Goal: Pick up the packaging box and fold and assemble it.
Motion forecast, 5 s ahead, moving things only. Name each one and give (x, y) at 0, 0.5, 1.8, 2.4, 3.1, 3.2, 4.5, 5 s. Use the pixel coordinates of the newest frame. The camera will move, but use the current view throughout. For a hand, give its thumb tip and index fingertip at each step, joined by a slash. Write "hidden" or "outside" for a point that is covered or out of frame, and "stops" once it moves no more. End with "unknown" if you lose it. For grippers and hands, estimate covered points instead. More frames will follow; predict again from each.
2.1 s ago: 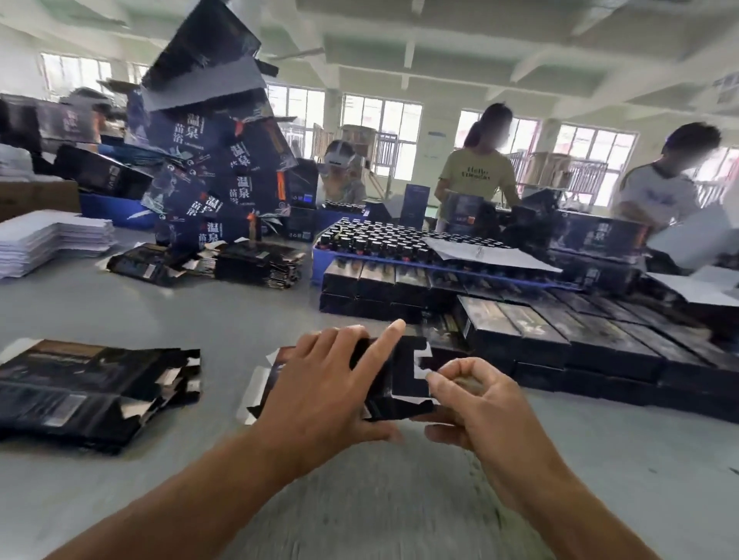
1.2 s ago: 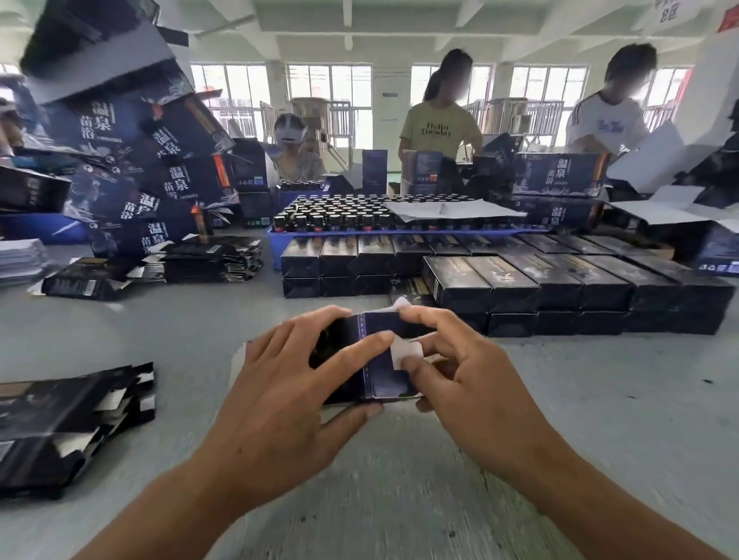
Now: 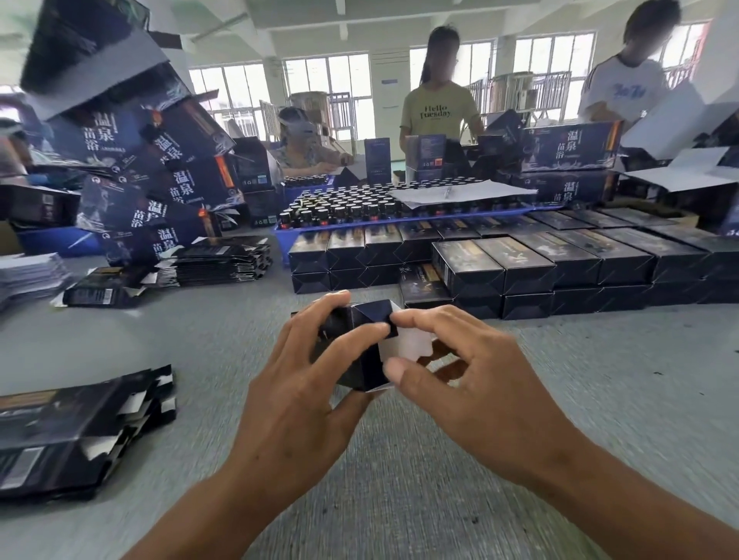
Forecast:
black printed packaging box: (356, 346) (356, 347) (369, 353) (360, 332) (374, 353) (386, 362) (401, 378) (401, 378)
left hand: (378, 393)/(381, 322) (385, 391)/(385, 332) (407, 402)/(370, 296) (376, 393)/(374, 296) (347, 347)/(321, 274) (359, 355)/(343, 281) (363, 342)/(370, 310) (356, 334)/(364, 318)
right hand: (391, 361)/(387, 309) (395, 362)/(388, 312) (395, 353)/(402, 336) (404, 360)/(419, 295) (389, 365)/(399, 294) (404, 336)/(414, 262) (436, 307)/(421, 300) (426, 311)/(414, 309)

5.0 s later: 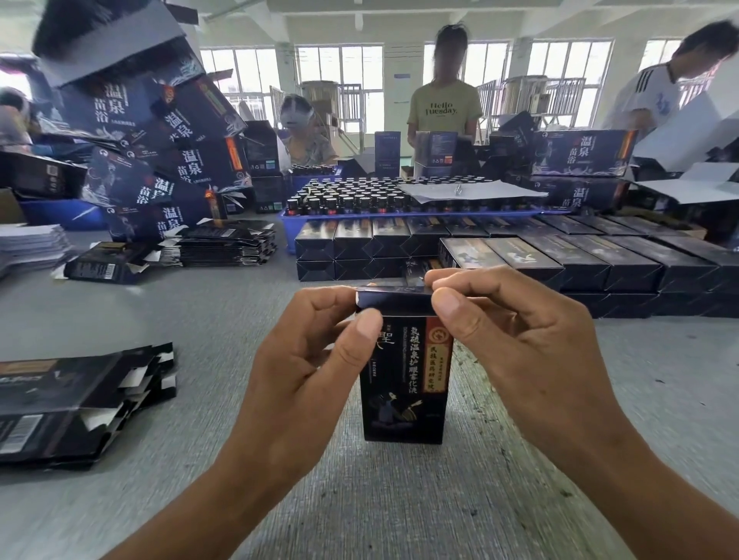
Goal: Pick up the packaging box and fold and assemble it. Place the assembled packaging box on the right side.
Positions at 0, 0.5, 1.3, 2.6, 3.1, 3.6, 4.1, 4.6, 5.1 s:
black printed packaging box: (404, 369) (405, 369) (360, 350) (435, 263) stops
black printed packaging box: (52, 402) (52, 402) (52, 402) (52, 402) (33, 406) (10, 411) outside (262, 300) (337, 336)
left hand: (371, 319)/(378, 304) (368, 325)/(383, 288) (334, 317)/(323, 305) unknown
right hand: (442, 301)/(430, 298) (441, 312)/(427, 302) (374, 420)/(358, 338) unknown

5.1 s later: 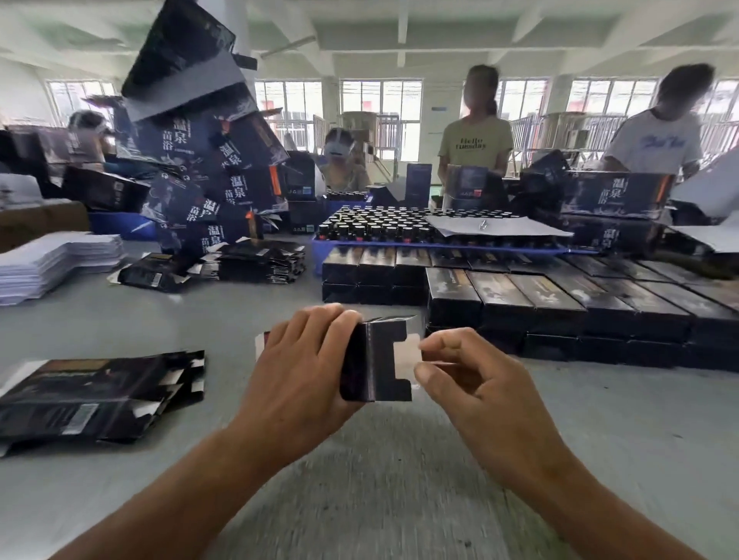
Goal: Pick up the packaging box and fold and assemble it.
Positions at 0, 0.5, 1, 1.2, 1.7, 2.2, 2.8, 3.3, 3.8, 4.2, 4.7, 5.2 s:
black printed packaging box: (352, 360) (369, 369) (367, 358) (373, 358) (383, 352) (366, 359) (381, 355) (381, 358) (384, 365) (386, 360) (416, 325) (383, 380)
left hand: (380, 396)/(355, 319) (417, 428)/(384, 306) (409, 409)/(411, 340) (408, 409)/(409, 344) (380, 399)/(396, 347) (381, 408)/(395, 355) (391, 406)/(407, 347) (394, 407)/(390, 308) (406, 413)/(398, 308) (406, 409)/(391, 307) (372, 335)/(335, 281) (370, 351)/(364, 297)
right hand: (418, 365)/(413, 351) (426, 362)/(412, 334) (428, 368)/(419, 310) (430, 360)/(425, 303) (435, 356)/(438, 301) (437, 355)/(413, 342) (420, 374)/(416, 340) (423, 360)/(415, 344) (420, 361)/(415, 354) (414, 360)/(415, 343) (426, 398)/(428, 353) (422, 357)/(441, 288)

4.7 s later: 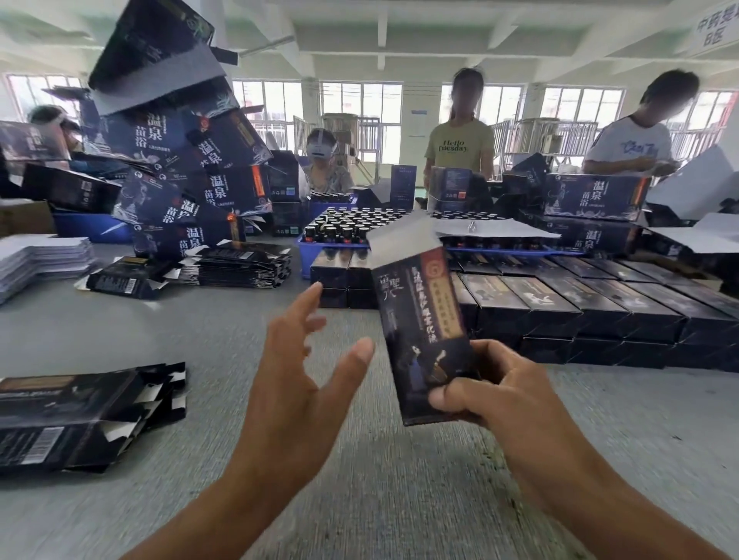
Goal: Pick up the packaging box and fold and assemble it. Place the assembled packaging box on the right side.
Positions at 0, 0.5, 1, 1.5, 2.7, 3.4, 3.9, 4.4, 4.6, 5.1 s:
black printed packaging box: (424, 333) (393, 396) (409, 412) (409, 416) (394, 389) (374, 370) (390, 323) (396, 320) stops
left hand: (373, 343)/(330, 285) (372, 362)/(364, 302) (383, 357)/(393, 346) (380, 355)/(393, 334) (387, 389)/(346, 294) (303, 364)/(301, 363) (313, 370)/(314, 368) (302, 374)/(307, 365) (262, 355)/(284, 332) (97, 362)/(100, 365)
right hand: (434, 410)/(431, 360) (429, 367)/(446, 292) (455, 350)/(428, 332) (461, 347)/(444, 330) (408, 388)/(437, 301) (387, 398)/(377, 353) (412, 346)/(396, 309) (386, 428)/(363, 400) (383, 423)/(369, 395) (387, 434)/(364, 406)

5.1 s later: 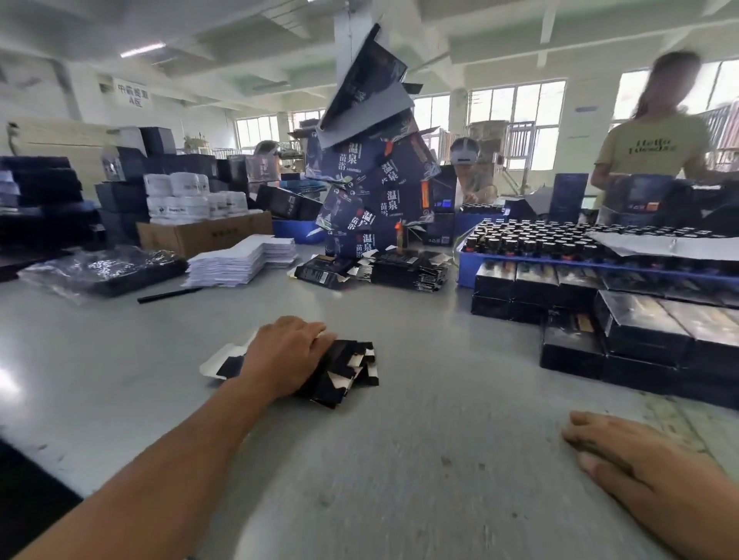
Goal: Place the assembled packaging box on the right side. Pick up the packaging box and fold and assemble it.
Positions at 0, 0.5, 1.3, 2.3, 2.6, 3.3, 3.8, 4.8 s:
black printed packaging box: (294, 367) (274, 374) (493, 432) (483, 414) (489, 421) (538, 382) (528, 385) (529, 374)
left hand: (328, 330)/(323, 333) (329, 338)/(307, 343) (573, 340)/(534, 381) (536, 340)/(516, 380) (575, 344)/(530, 378) (631, 460)/(590, 316) (587, 448)/(601, 347) (602, 443)/(604, 381)
right hand: (572, 448)/(545, 415) (573, 444)/(548, 412) (656, 369)/(589, 409) (592, 415)/(572, 425) (593, 416)/(575, 421) (670, 361)/(622, 379) (632, 398)/(635, 378) (638, 398)/(658, 338)

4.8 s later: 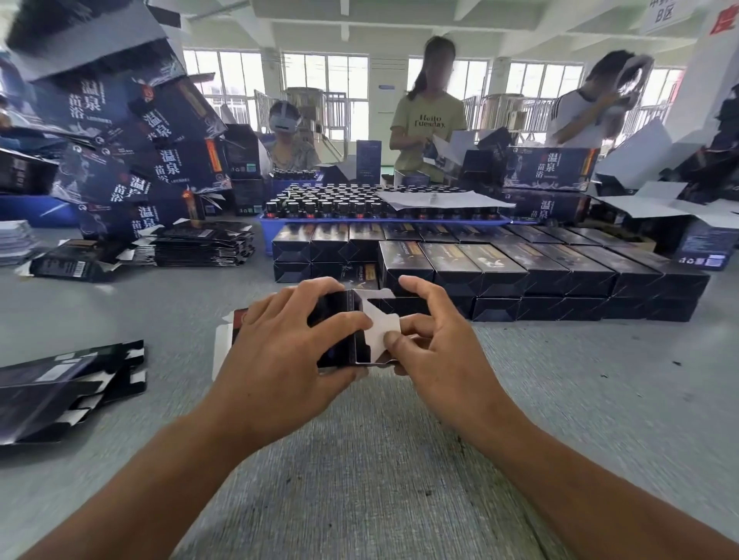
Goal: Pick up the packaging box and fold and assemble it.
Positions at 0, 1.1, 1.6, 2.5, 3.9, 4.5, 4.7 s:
black printed packaging box: (318, 331) (322, 330) (319, 332) (328, 335) (367, 354) stops
left hand: (362, 379)/(361, 323) (361, 378)/(362, 314) (364, 379)/(363, 284) (382, 389)/(384, 281) (352, 306)/(351, 281) (350, 304)/(354, 295) (349, 304)/(354, 294)
right hand: (386, 330)/(395, 274) (365, 340)/(379, 302) (376, 331)/(367, 306) (365, 329)/(372, 295) (401, 296)/(384, 259) (410, 289)/(410, 245) (414, 280)/(398, 264)

